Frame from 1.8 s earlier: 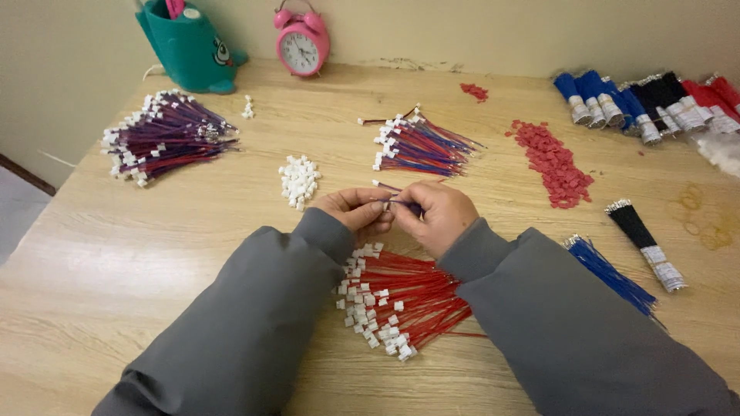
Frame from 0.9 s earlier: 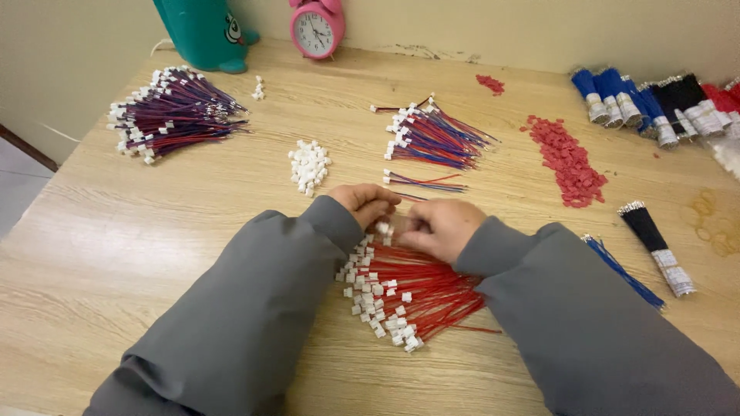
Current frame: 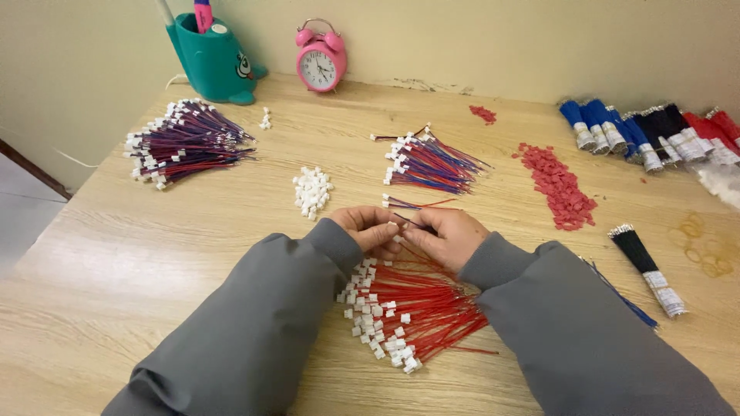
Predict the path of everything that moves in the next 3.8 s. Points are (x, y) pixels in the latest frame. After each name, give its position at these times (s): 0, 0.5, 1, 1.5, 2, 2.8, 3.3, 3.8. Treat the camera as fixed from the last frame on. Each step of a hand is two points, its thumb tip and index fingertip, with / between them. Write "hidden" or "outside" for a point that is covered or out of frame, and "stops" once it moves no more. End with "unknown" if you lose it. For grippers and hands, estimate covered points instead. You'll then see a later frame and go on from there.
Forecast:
single blue wire: (409, 221) (403, 211) (402, 208) (399, 218) (401, 216) (401, 218) (402, 195) hidden
red wire with white connector: (410, 244) (404, 231) (401, 226) (398, 221) (400, 221) (399, 220) (398, 196) hidden
left hand: (397, 230)/(400, 222) (392, 220)/(392, 218) (382, 212)/(386, 211) (383, 210)/(390, 209) (384, 209)/(390, 210) (390, 215)/(395, 216) (383, 201)/(386, 193) (388, 220)/(386, 210)
right hand: (409, 238)/(410, 237) (408, 220)/(405, 221) (411, 217)/(404, 206) (408, 222)/(406, 222) (408, 222)/(410, 221) (405, 221)/(408, 227) (408, 197)/(410, 196) (582, 271)/(581, 264)

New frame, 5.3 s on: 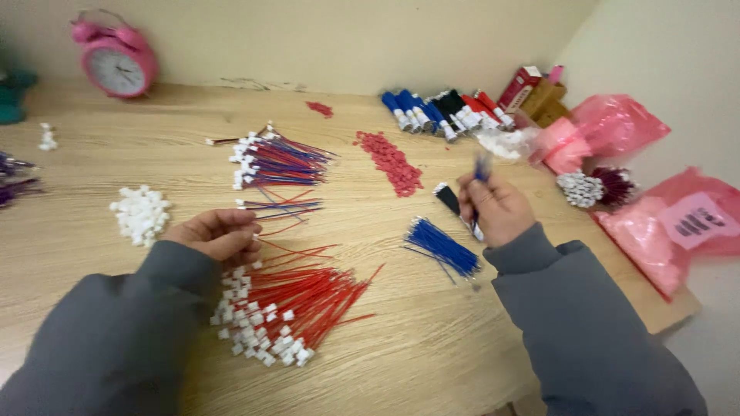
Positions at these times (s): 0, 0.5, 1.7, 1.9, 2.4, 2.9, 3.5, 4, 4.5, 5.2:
bunch of blue wires: (479, 185) (370, 192) (277, 206) (276, 209) (278, 211) (276, 199) (273, 198) (281, 202) (281, 206) (287, 208)
red wire with white connector: (283, 248) (280, 247) (269, 238) (268, 239) (268, 238) (269, 235) (270, 234) (265, 229) (260, 216) (261, 221)
left hand: (252, 235)/(250, 218) (253, 235)/(253, 219) (251, 225)/(251, 224) stops
right hand: (473, 179)/(462, 182) (364, 191)/(356, 188) (261, 220)/(266, 215) (262, 219)/(264, 219) (262, 224)/(267, 221) (259, 215)/(266, 214) (257, 210)/(263, 208) (261, 216)/(268, 212) (269, 220)/(273, 223) (272, 224)/(274, 218)

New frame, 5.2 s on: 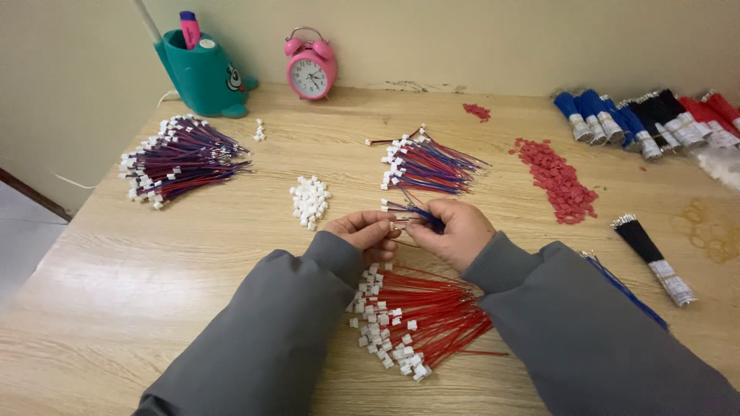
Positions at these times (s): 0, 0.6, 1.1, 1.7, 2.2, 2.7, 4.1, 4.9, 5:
bunch of blue wires: (429, 217) (428, 218) (426, 220) (423, 222) (450, 185) (412, 217) (424, 218) stops
red wire with white connector: (404, 228) (405, 230) (402, 229) (404, 232) (417, 214) hidden hidden hidden hidden
red wire with white connector: hidden hidden hidden hidden (424, 242) (411, 240) (401, 231) stops
right hand: (412, 231)/(414, 224) (412, 230)/(416, 225) (411, 231)/(418, 226) (410, 231)/(415, 226) (436, 182)/(432, 180) (409, 225)/(412, 228) (407, 221)/(411, 221) (411, 227)/(416, 222) (414, 230)/(417, 226)

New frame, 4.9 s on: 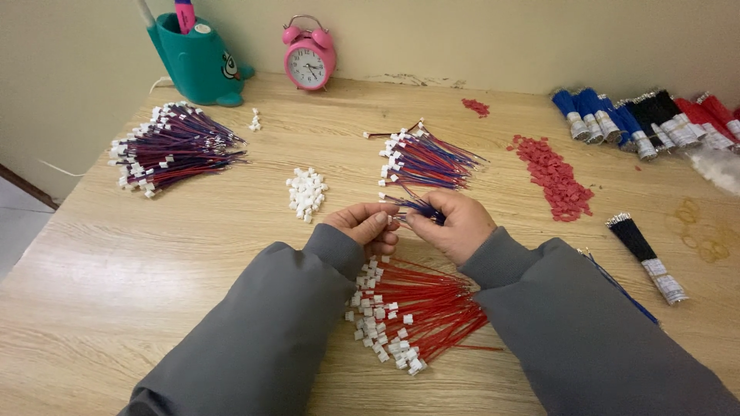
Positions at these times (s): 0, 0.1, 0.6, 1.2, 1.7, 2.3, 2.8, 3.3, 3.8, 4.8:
bunch of blue wires: (427, 210) (425, 211) (423, 214) (419, 210) (411, 241) (422, 229) (406, 219) (426, 214) stops
red wire with white connector: (399, 221) (400, 222) (398, 224) (402, 216) (415, 213) hidden hidden hidden hidden hidden
left hand: (386, 215)/(394, 210) (386, 214)/(395, 211) (386, 216)/(394, 213) (391, 218)/(395, 216) (376, 212)/(382, 197) (397, 238)/(399, 220) (392, 227)/(393, 223) (389, 221)/(393, 219) (385, 224)/(391, 215) (384, 224)/(386, 210)
right hand: (409, 221)/(413, 216) (411, 224)/(414, 220) (407, 223)/(416, 221) (405, 215)/(410, 216) (407, 260)/(419, 250) (412, 242)/(416, 238) (410, 223)/(409, 230) (407, 222)/(409, 220) stops

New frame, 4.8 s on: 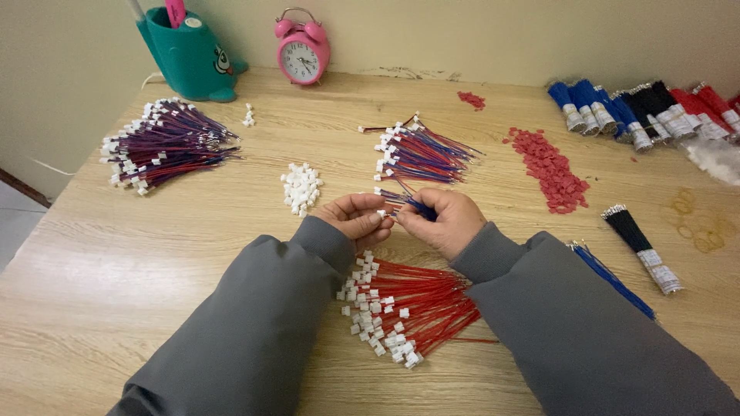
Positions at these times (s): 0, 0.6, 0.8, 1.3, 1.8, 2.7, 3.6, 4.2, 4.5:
bunch of blue wires: (422, 208) (418, 213) (436, 175) (403, 251) (418, 225) (400, 220) (414, 210) stops
red wire with white connector: (392, 216) (392, 219) (411, 211) (411, 211) hidden hidden hidden hidden hidden
red wire with white connector: hidden hidden hidden hidden (391, 232) (402, 246) (400, 234) (391, 220) (392, 220)
red wire with white connector: hidden hidden hidden hidden hidden hidden (405, 241) (392, 230) (394, 229)
right hand: (402, 216)/(404, 213) (398, 221)/(402, 222) (428, 178)/(429, 186) (396, 270)/(407, 257) (409, 240)/(417, 233) (398, 228)/(401, 228) (404, 221)/(405, 217) stops

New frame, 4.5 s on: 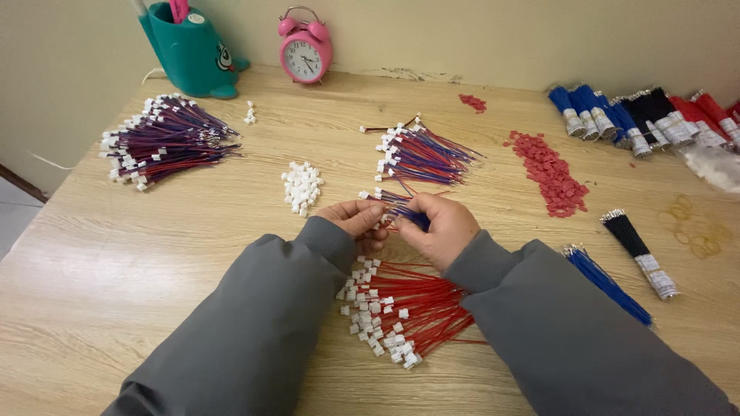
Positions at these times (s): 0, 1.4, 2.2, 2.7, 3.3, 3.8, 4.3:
bunch of blue wires: (415, 216) (402, 224) (398, 209) (400, 211) (417, 211) stops
red wire with white connector: (393, 221) (414, 202) hidden hidden hidden hidden hidden
red wire with white connector: (394, 230) (385, 232) (409, 243) (405, 235) (398, 224) stops
right hand: (402, 225)/(406, 222) (384, 237)/(388, 229) (403, 213)/(405, 224) (402, 216)/(403, 220) (405, 219)/(407, 214) stops

